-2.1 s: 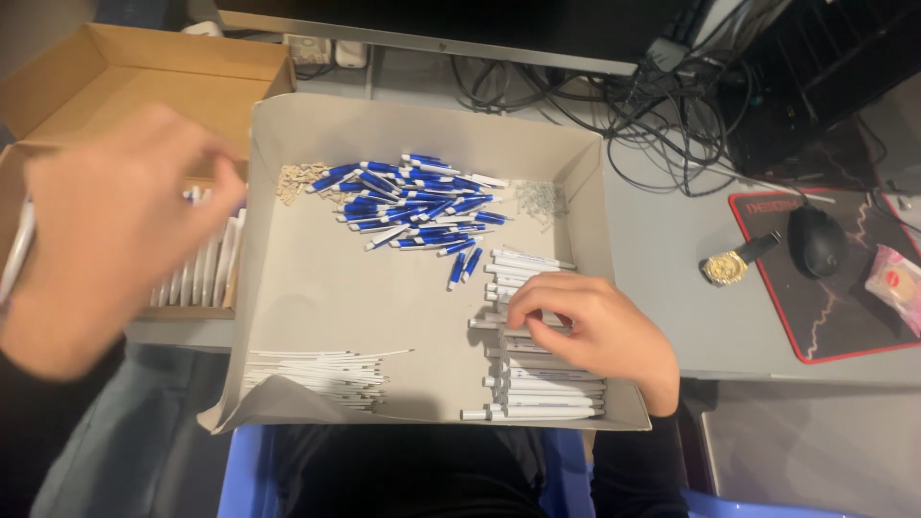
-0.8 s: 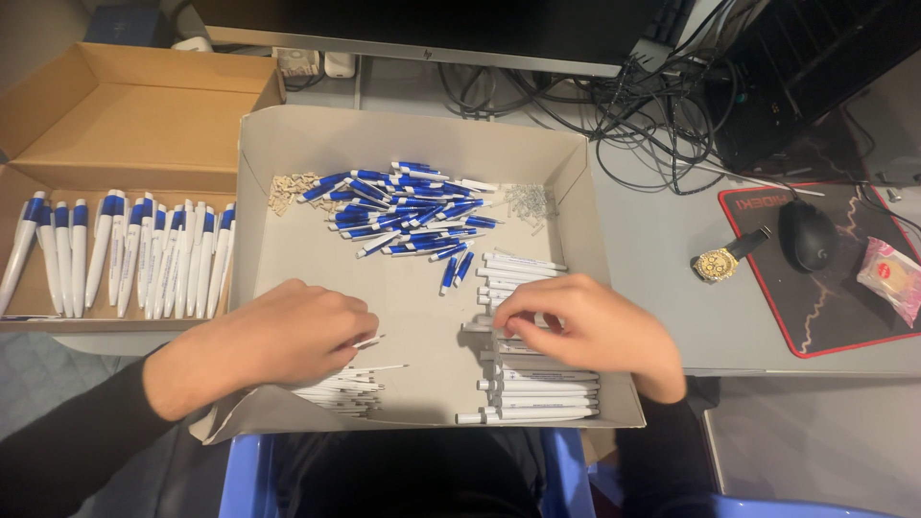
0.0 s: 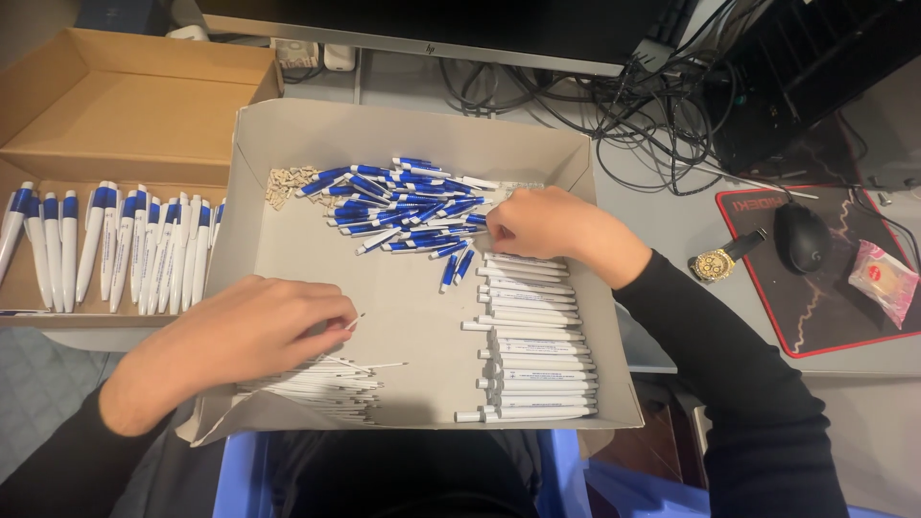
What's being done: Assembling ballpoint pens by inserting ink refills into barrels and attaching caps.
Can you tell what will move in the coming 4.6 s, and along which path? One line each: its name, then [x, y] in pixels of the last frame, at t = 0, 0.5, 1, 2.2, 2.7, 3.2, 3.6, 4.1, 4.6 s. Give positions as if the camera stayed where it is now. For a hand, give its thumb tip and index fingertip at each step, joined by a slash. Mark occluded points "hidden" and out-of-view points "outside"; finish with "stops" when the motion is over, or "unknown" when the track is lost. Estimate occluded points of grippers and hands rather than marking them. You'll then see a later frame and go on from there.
thin white ink refill: [348, 325] [348, 326] [380, 318] [395, 318] [391, 311] [379, 309] [375, 313] [378, 300] [381, 302]
small metal spring: hidden hidden hidden [430, 312] [418, 309] [406, 306] [407, 312] [409, 299] [411, 297]
white pen barrel: [524, 259] [524, 259] hidden hidden hidden hidden hidden [498, 254] [460, 299]
left hand: [346, 332]/[328, 345] [346, 330]/[323, 345] [376, 324]/[360, 337] [406, 322]/[409, 323] [399, 317]/[405, 309] [377, 315]/[384, 316] [364, 317]/[376, 311] [378, 305]/[385, 304] [378, 312]/[385, 304]
right hand: [500, 244]/[510, 249] [508, 236]/[514, 231] [466, 287]/[453, 282] [432, 317]/[427, 315] [430, 306]/[430, 316] [500, 251]/[498, 253] [510, 257]/[506, 255] [494, 259]/[487, 248] [463, 309]/[451, 299]

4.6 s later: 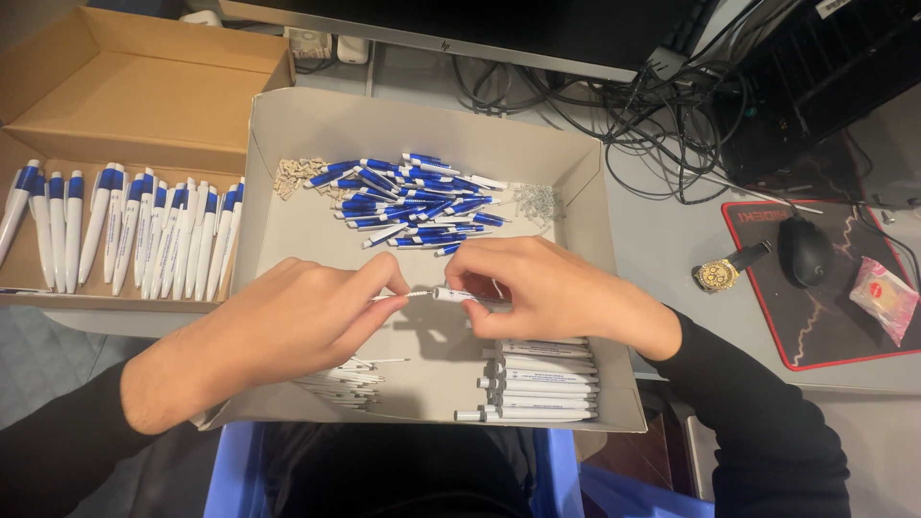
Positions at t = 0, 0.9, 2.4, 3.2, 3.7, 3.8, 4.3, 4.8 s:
white pen barrel: [469, 296] [440, 313] [447, 322] [455, 308] stops
left hand: [385, 306]/[393, 298] [334, 158]/[326, 159] [292, 161]/[291, 172] [398, 264]/[436, 267] [394, 271]/[438, 280] [390, 270]/[433, 284] [400, 281]/[422, 294] [443, 299]/[429, 301]
right hand: [471, 307]/[459, 296] [448, 317]/[436, 311] [451, 326]/[435, 327] [449, 314]/[485, 310] [451, 317]/[481, 314] [451, 318]/[474, 315] [450, 319]/[470, 318] [449, 318]/[461, 315]

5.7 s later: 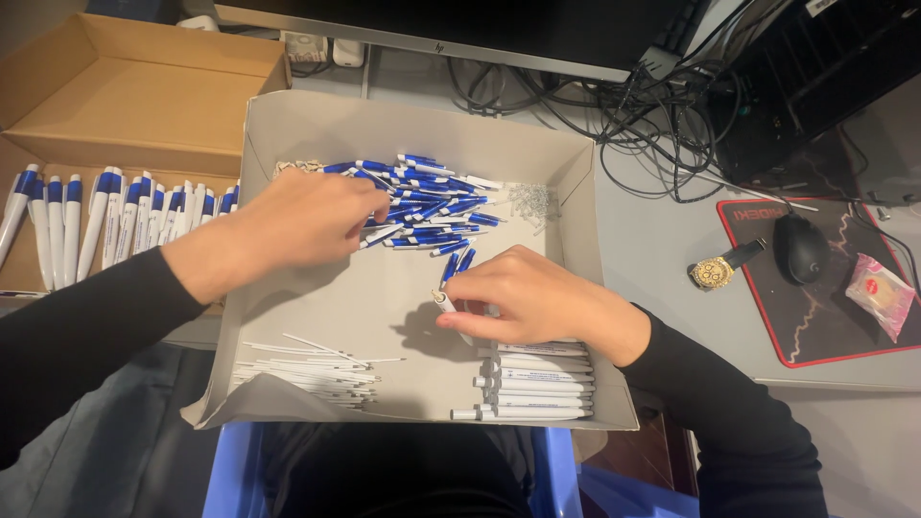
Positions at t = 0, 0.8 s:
left hand: [349, 227]/[368, 221] [372, 219]/[372, 210]

